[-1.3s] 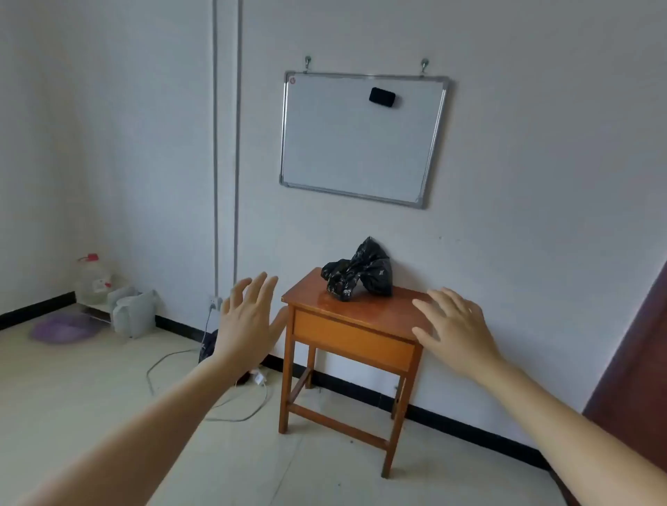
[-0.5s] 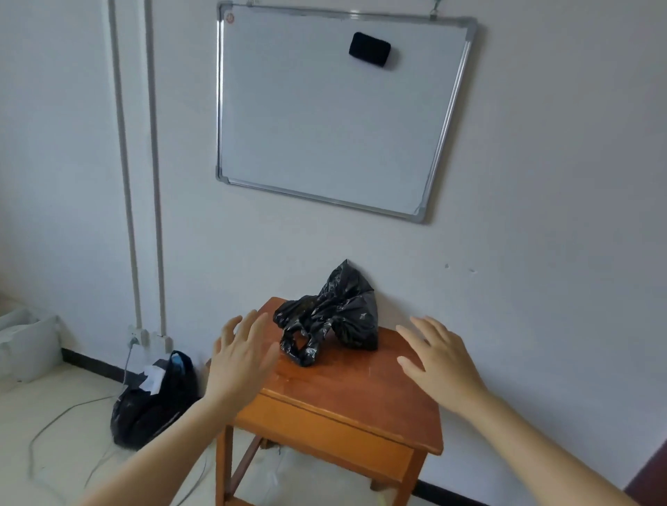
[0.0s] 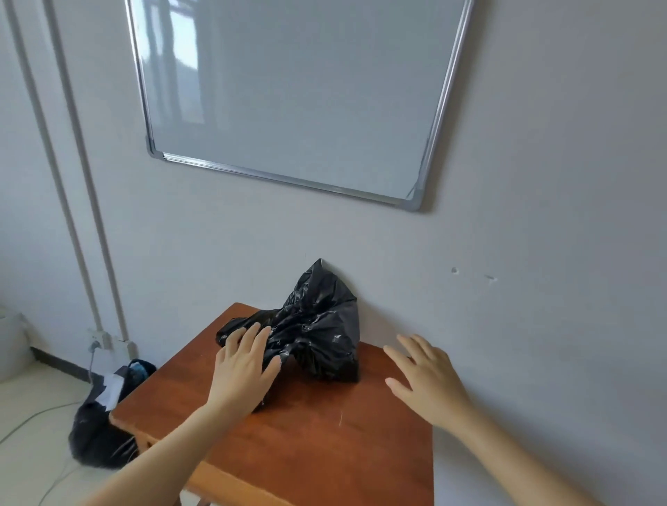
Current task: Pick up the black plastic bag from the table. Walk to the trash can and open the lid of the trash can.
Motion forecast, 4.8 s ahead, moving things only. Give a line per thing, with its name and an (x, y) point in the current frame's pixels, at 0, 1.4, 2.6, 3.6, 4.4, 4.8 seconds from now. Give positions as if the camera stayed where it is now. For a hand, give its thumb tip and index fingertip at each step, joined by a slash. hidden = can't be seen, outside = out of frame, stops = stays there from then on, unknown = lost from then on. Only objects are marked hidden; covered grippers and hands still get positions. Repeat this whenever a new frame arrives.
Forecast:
black plastic bag: (304, 329) (303, 363) hidden hidden hidden hidden
left hand: (281, 352)/(267, 322) (290, 342)/(284, 325) unknown
right hand: (391, 384)/(393, 376) (325, 340)/(316, 316) unknown

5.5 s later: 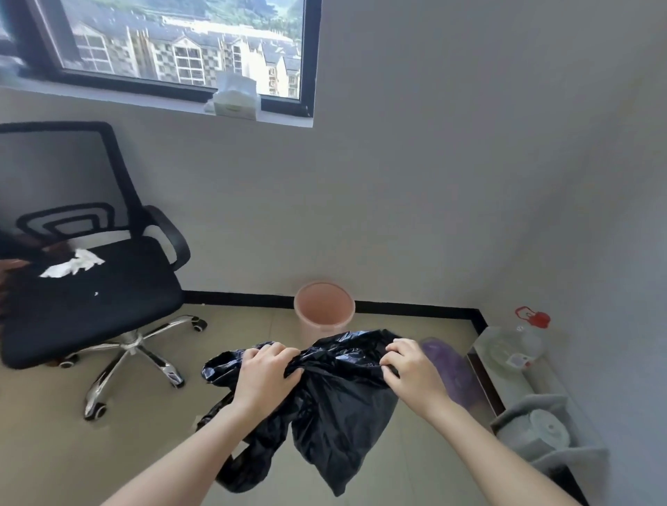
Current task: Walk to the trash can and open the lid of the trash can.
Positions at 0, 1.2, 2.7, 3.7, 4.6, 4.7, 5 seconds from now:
black plastic bag: (311, 402) (315, 343) (321, 367) stops
pink trash can ring lid: (324, 304) (324, 304) (324, 306) (325, 296) (325, 248) (318, 251) (318, 251)
left hand: (297, 382)/(295, 365) (306, 346)/(305, 335) (312, 334)/(306, 317) stops
right hand: (384, 375)/(382, 377) (348, 330)/(346, 333) (329, 327)/(322, 321) (326, 305)/(321, 299) (334, 255)/(332, 240) (335, 259)/(335, 244) (333, 279)/(331, 265)

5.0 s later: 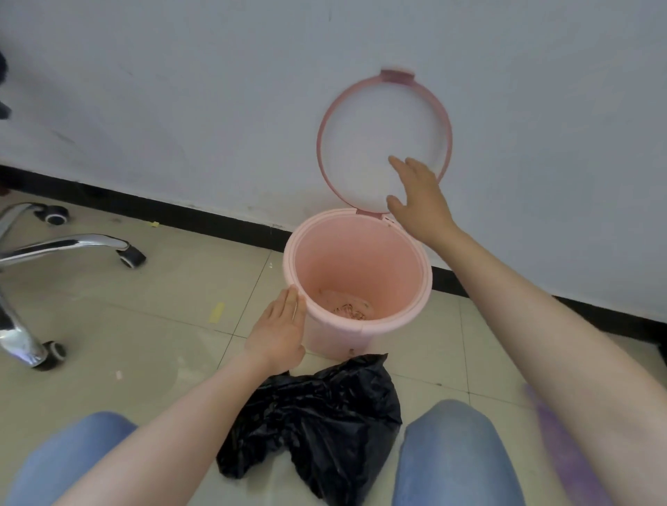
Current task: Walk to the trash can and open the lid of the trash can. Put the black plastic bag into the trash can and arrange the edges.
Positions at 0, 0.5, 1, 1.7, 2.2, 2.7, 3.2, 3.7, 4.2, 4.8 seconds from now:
black plastic bag: (318, 417) (318, 417) (318, 417) (376, 460) (539, 369) (382, 303) (360, 321) (365, 309) (372, 295) (371, 275)
left hand: (297, 335)/(299, 287) (327, 384)/(310, 349) (333, 438)/(321, 412) (408, 426)/(402, 405) (546, 354)/(552, 323) (370, 251)/(312, 241) (363, 301)/(349, 281) (358, 305)/(340, 270) (328, 254)/(310, 221) (295, 240)/(272, 212)
right hand: (391, 195)/(394, 155) (378, 328)/(381, 308) (347, 465)/(377, 441) (429, 446)/(442, 456) (564, 353)/(596, 336) (384, 272)/(396, 240) (376, 297)/(379, 306) (376, 343)/(363, 303) (413, 263)/(414, 240) (439, 275)/(429, 257)

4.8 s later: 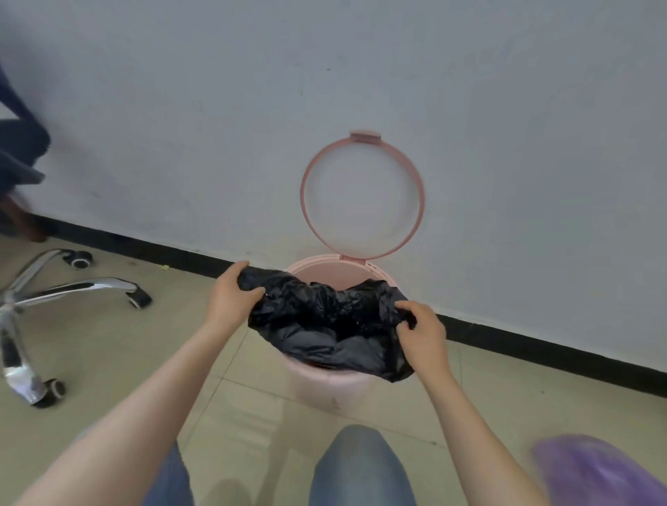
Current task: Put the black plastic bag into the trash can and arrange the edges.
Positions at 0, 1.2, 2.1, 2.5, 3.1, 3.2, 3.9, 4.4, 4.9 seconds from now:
black plastic bag: (328, 323) (324, 318) (332, 305) (327, 307) (319, 322) (320, 322) (328, 306) (326, 308) (322, 327)
left hand: (263, 288)/(245, 260) (278, 345)/(282, 274) (255, 222)/(265, 236) (238, 228)/(251, 231) (279, 280)/(271, 277) (279, 285)/(260, 289) (306, 329)/(314, 297) (255, 340)/(257, 337) (299, 362)/(282, 367)
right hand: (406, 323)/(397, 304) (380, 327)/(367, 309) (446, 306)/(436, 294) (444, 336)/(431, 313) (365, 303)/(374, 303) (363, 295)/(368, 301) (326, 361)/(346, 318) (383, 377)/(361, 344) (365, 404)/(371, 401)

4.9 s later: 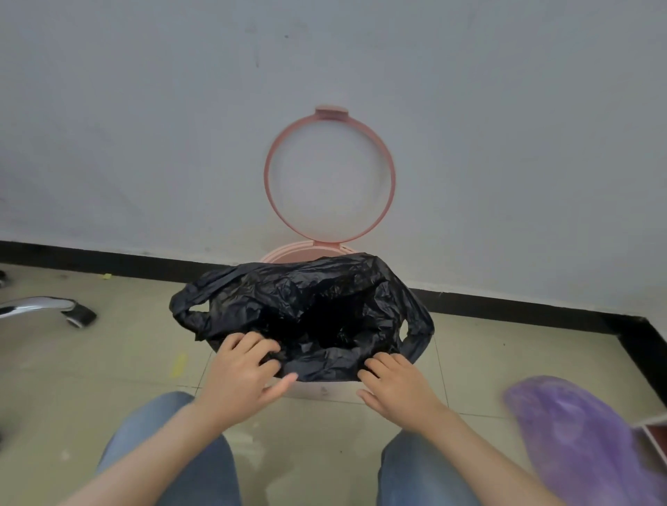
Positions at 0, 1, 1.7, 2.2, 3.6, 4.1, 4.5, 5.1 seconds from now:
black plastic bag: (311, 318) (316, 318) (316, 351) (314, 345) (309, 341) (308, 342) (328, 325) (334, 315)
left hand: (295, 359)/(274, 367) (313, 344)/(267, 295) (256, 323)/(230, 303) (248, 288)/(227, 283) (278, 292)/(261, 278) (260, 307)/(235, 285) (264, 305)/(244, 303) (254, 420)/(285, 376)
right hand: (363, 388)/(367, 383) (361, 335)/(371, 295) (355, 309)/(361, 282) (346, 293)/(355, 263) (328, 286)/(332, 260) (354, 326)/(357, 295) (381, 335)/(393, 307) (394, 400)/(383, 388)

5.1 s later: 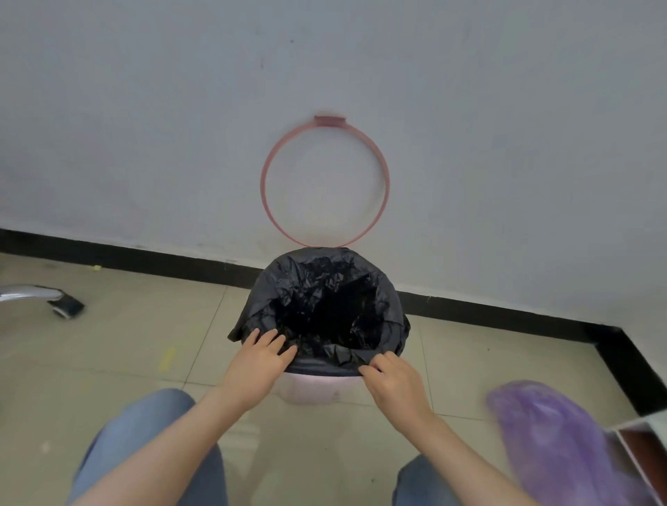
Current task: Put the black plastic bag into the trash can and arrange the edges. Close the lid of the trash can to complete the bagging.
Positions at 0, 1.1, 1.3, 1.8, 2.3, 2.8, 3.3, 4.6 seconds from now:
black plastic bag: (326, 311) (320, 317) (316, 311) (313, 314) (317, 303) (316, 287) stops
pink trash can ring lid: (325, 186) (325, 186) (325, 186) (325, 186) (325, 186) (325, 186) (323, 189) (325, 252)
left hand: (243, 411)/(275, 369) (260, 313)/(222, 307) (243, 288)/(233, 293) (283, 280)/(282, 250) (297, 313)/(294, 275) (275, 300)/(250, 290) (267, 319)/(239, 306) (266, 314)/(252, 292)
right hand: (381, 396)/(371, 384) (354, 328)/(363, 316) (306, 304)/(315, 291) (341, 343)/(340, 326) (350, 357)/(350, 339) (331, 232)/(338, 214) (328, 152)/(332, 109) (332, 293)/(328, 266)

